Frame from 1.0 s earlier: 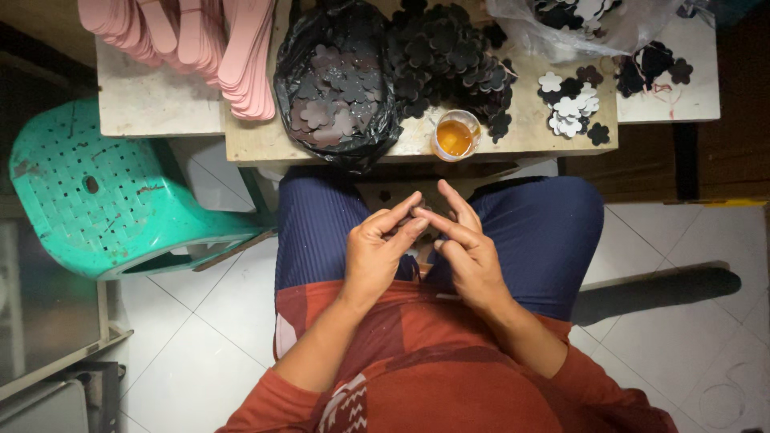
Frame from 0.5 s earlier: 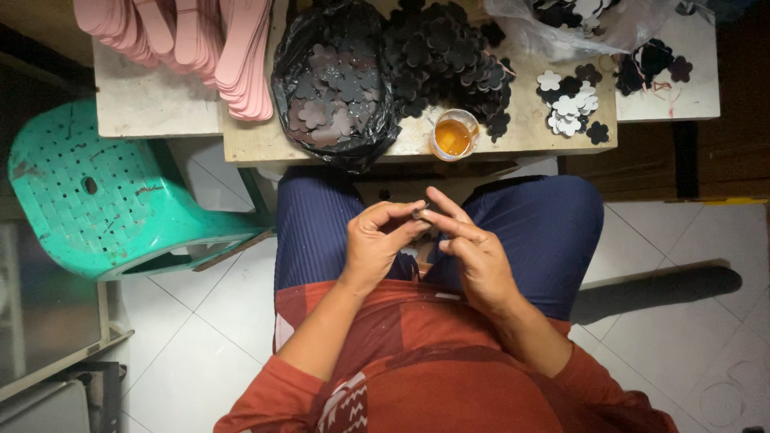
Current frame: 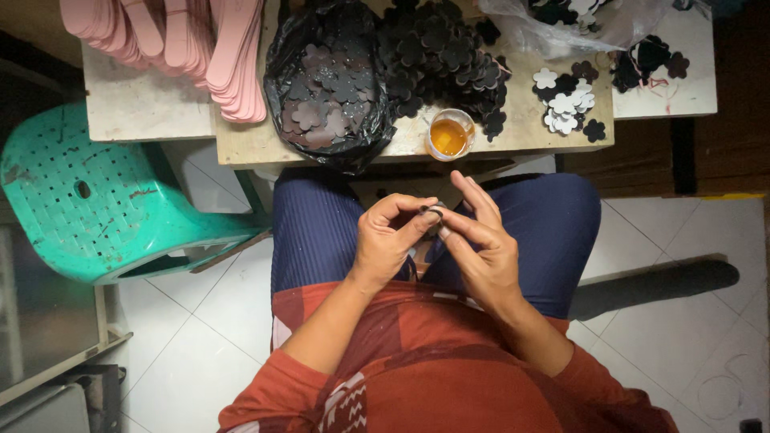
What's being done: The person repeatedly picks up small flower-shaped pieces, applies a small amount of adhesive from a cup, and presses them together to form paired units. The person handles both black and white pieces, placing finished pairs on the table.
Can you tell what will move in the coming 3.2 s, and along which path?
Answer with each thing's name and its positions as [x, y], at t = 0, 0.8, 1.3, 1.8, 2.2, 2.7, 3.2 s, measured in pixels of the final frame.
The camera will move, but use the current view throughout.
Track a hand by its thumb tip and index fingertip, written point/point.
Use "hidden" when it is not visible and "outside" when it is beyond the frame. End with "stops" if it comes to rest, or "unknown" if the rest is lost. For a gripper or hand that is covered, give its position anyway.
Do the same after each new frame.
small dark flower-shaped piece: [433, 213] [420, 211] [414, 214] [303, 159] [237, 147] [253, 152] [217, 116]
left hand: [431, 215]/[432, 203] [420, 211]/[431, 208] [411, 214]/[413, 209] [295, 164]/[292, 154] [227, 144]/[229, 140] [244, 145]/[233, 144] [222, 140]/[207, 124]
right hand: [445, 233]/[436, 207] [437, 237]/[429, 221] [440, 237]/[427, 220] [471, 216]/[459, 206] [477, 208]/[465, 197] [545, 162]/[542, 144] [556, 111]/[585, 87]

